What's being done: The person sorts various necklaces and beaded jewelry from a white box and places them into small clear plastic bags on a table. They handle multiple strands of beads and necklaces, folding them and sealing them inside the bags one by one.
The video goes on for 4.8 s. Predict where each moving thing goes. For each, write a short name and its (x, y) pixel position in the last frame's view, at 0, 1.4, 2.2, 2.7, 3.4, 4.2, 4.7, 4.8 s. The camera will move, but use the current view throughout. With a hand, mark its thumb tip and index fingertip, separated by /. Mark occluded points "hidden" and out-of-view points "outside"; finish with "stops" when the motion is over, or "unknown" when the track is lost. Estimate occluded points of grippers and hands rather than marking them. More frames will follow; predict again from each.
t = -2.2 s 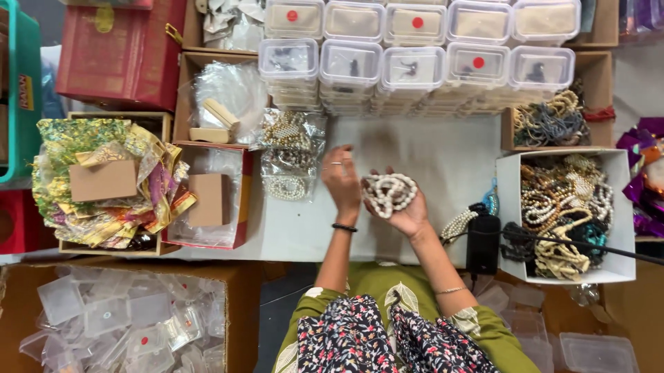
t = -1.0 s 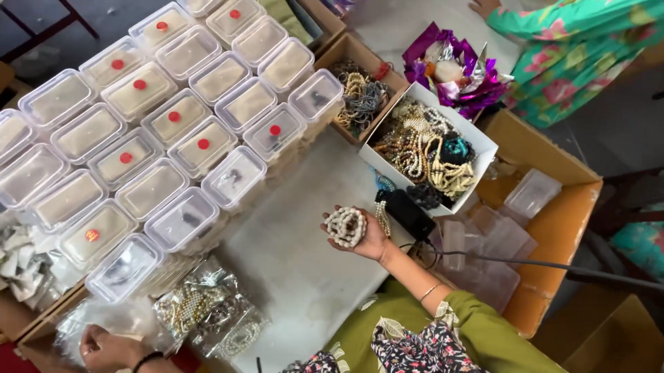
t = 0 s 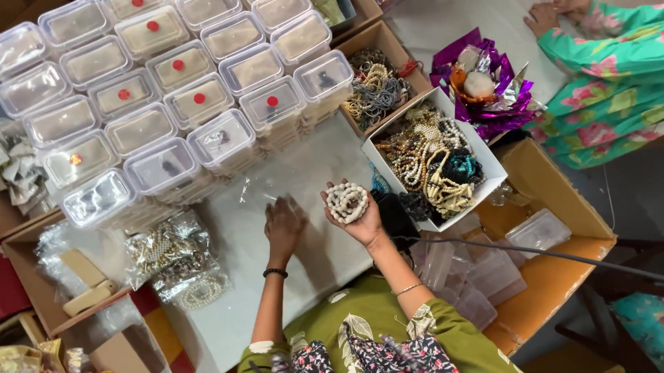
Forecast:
white large-bead necklace: (347, 202) (345, 194) (349, 195) (349, 195) (346, 203) (323, 205) (311, 200) (307, 201)
small clear plastic bag: (265, 195) (284, 186) (281, 198) (277, 199) (275, 200) (277, 195) (268, 201) (268, 201)
left hand: (300, 219)/(287, 200) (305, 206)/(303, 197) (299, 218)/(301, 217) (297, 219)/(299, 217) (297, 217)/(293, 220) (299, 211)/(299, 204) (286, 204)/(284, 204) (284, 204)/(283, 204)
right hand: (360, 187)/(344, 179) (359, 179)/(344, 170) (362, 181)/(348, 172) (362, 182)/(348, 173) (357, 186)/(341, 180) (341, 181)/(316, 182) (319, 180)/(302, 185) (316, 180)/(302, 186)

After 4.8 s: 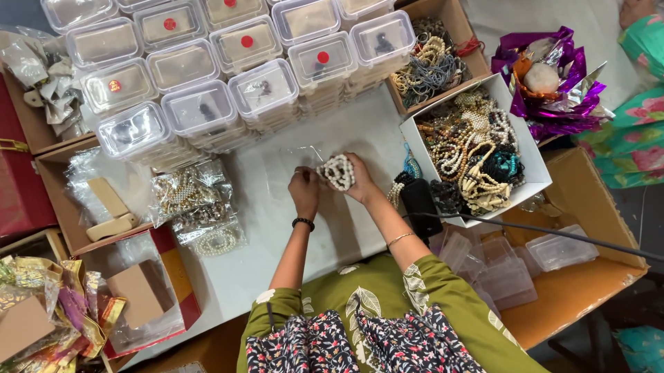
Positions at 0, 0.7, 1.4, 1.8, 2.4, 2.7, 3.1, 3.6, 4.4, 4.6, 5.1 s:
white large-bead necklace: (336, 172) (320, 167) (295, 163) (299, 160) (283, 166) (284, 164) (296, 170) (311, 160) (333, 181) (330, 184) (310, 164)
small clear plastic bag: (297, 166) (284, 164) (281, 161) (285, 158) (285, 166) (286, 165) (298, 169) (310, 162) (327, 168) (327, 170) (311, 164)
left hand: (312, 170)/(311, 171) (304, 174)/(302, 168) (303, 176)/(303, 168) (287, 189)/(281, 187) (294, 193)/(300, 196) (288, 195)/(294, 197) (284, 197)/(287, 200) (326, 195)/(299, 164) (319, 181)/(316, 171) (308, 179)/(308, 175) (296, 181)/(295, 178)
right hand: (348, 151)/(332, 155) (325, 186)/(320, 161) (304, 190)/(293, 173) (311, 199)/(300, 174) (312, 200)/(302, 172) (343, 170)/(317, 158) (326, 160)/(325, 157) (328, 177)/(322, 167) (350, 164)/(346, 154) (350, 162)/(347, 157) (346, 159)/(344, 156)

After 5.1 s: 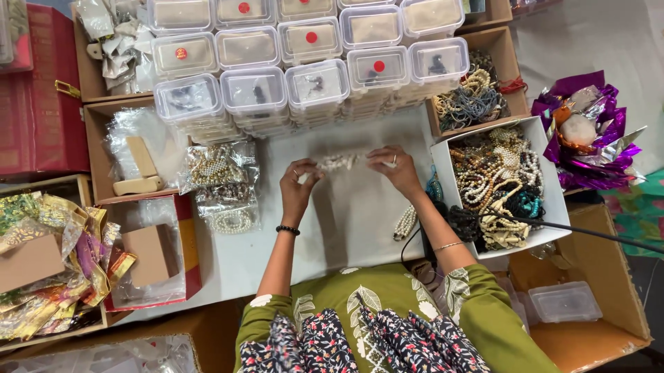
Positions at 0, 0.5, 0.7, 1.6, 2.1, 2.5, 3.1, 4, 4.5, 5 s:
white large-bead necklace: (336, 163) (339, 182) (342, 183) (300, 205) (238, 242) (227, 240) stops
small clear plastic bag: (336, 163) (341, 188) (341, 184) (300, 205) (237, 241) (227, 238) stops
small clear plastic bag: hidden hidden hidden hidden hidden hidden (78, 120) (201, 133) (348, 162) (347, 172)
left hand: (320, 176)/(319, 173) (322, 216)/(328, 209) (321, 210)/(322, 205) (288, 215)/(283, 211) (212, 242)/(219, 246) (181, 240)/(176, 239) (166, 145)/(166, 147) (266, 193)/(259, 182) (341, 209)/(333, 182) (336, 211)/(330, 187)
right hand: (371, 166)/(369, 162) (370, 205)/(367, 202) (368, 199)/(369, 197) (315, 202)/(311, 199) (250, 226)/(250, 222) (274, 211)/(273, 205) (345, 189)/(341, 190) (367, 179)/(363, 175) (533, 167)/(542, 164) (540, 143)/(548, 135)

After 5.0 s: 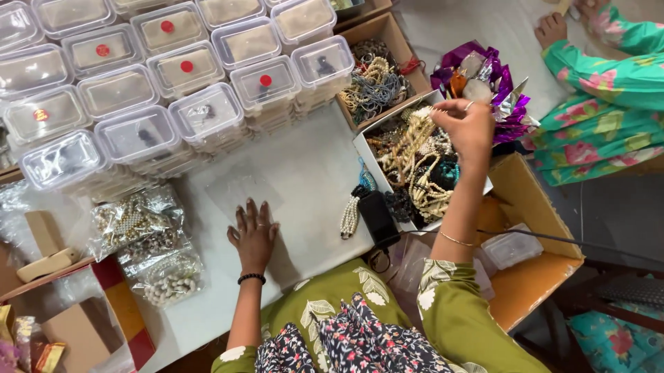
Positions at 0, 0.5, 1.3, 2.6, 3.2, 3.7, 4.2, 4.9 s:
gold and pearl necklace: (412, 137) (368, 106) (250, 182) (283, 191) (264, 194) (268, 207) (270, 204) (276, 219)
small clear plastic bag: (239, 192) (233, 192) (272, 145) stops
left hand: (276, 225)/(263, 203) (277, 227)/(260, 204) (245, 212)/(233, 202) (190, 226)/(195, 228) (207, 217)/(214, 221) (237, 201)/(259, 192) (243, 221)/(252, 230) (238, 208)/(255, 215)
right hand: (433, 116)/(438, 107) (400, 81)/(405, 68) (252, 199)/(248, 192) (329, 133)/(322, 134) (306, 166)/(300, 155) (276, 210)/(265, 201) (298, 182)/(289, 175) (270, 229)/(256, 226)

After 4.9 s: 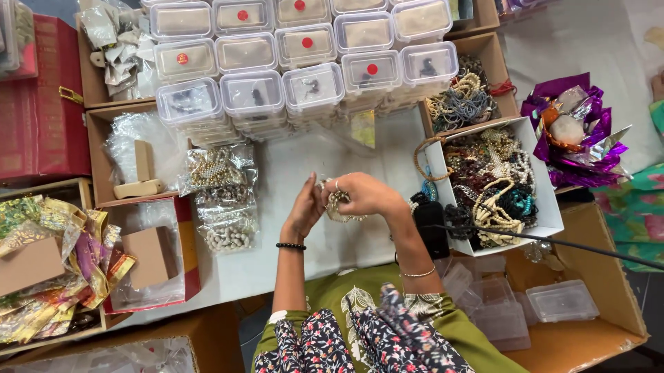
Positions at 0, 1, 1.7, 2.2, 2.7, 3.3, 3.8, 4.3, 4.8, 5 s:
gold and pearl necklace: (338, 203) (396, 186) (410, 175) (392, 180) (383, 187) (352, 194) (337, 184) (337, 172) (327, 159) (316, 159)
small clear plastic bag: (351, 133) (351, 133) (333, 133) (317, 168) (320, 166) (309, 167) (308, 162) (304, 157) stops
left hand: (308, 184)/(321, 194) (383, 175)/(383, 170) (340, 158)/(340, 163) (329, 191)/(329, 185) (332, 185)/(334, 183) (323, 179)/(323, 175) (322, 176)/(322, 173) (320, 169)/(320, 165) (323, 175)/(325, 169) (323, 175)/(325, 170)
right hand: (340, 207)/(328, 201) (405, 170)/(387, 158) (430, 167)/(415, 154) (409, 168)/(393, 158) (399, 172)/(381, 164) (358, 179)/(342, 179) (339, 168)/(327, 172) (348, 182)/(344, 171) (325, 199)/(322, 181) (321, 193)/(320, 167)

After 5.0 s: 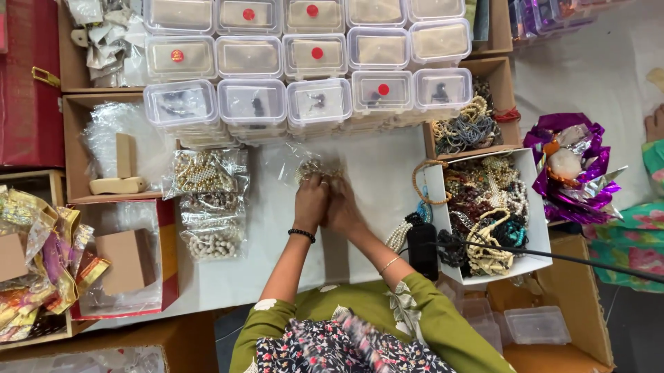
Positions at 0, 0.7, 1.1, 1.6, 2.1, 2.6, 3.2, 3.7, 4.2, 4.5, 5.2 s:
gold and pearl necklace: (316, 171) (310, 170) (311, 168) (305, 165) (289, 171) (286, 171) (289, 172) (295, 179) (309, 193) (308, 179) (317, 194)
small clear plastic bag: (303, 165) (302, 168) (306, 167) (304, 166) (290, 172) (287, 174) (294, 179) (298, 188) (309, 193) (309, 181) (317, 194)
left hand: (323, 189)/(324, 183) (294, 195)/(299, 197) (299, 191)/(305, 192) (303, 191)/(305, 195) (297, 213)/(300, 217) (290, 215)/(294, 219) (281, 203)/(287, 207) (274, 216)/(274, 205) (278, 202)/(278, 199) (285, 198)/(286, 196) (294, 208)/(301, 203)
right hand: (318, 207)/(319, 181) (331, 210)/(325, 195) (317, 212)/(315, 190) (313, 203)/(315, 176) (296, 213)/(291, 192) (301, 209)/(282, 196) (319, 177)/(321, 174) (333, 193)/(325, 188) (330, 184)/(329, 179) (337, 185)/(336, 182) (338, 196)/(334, 191)

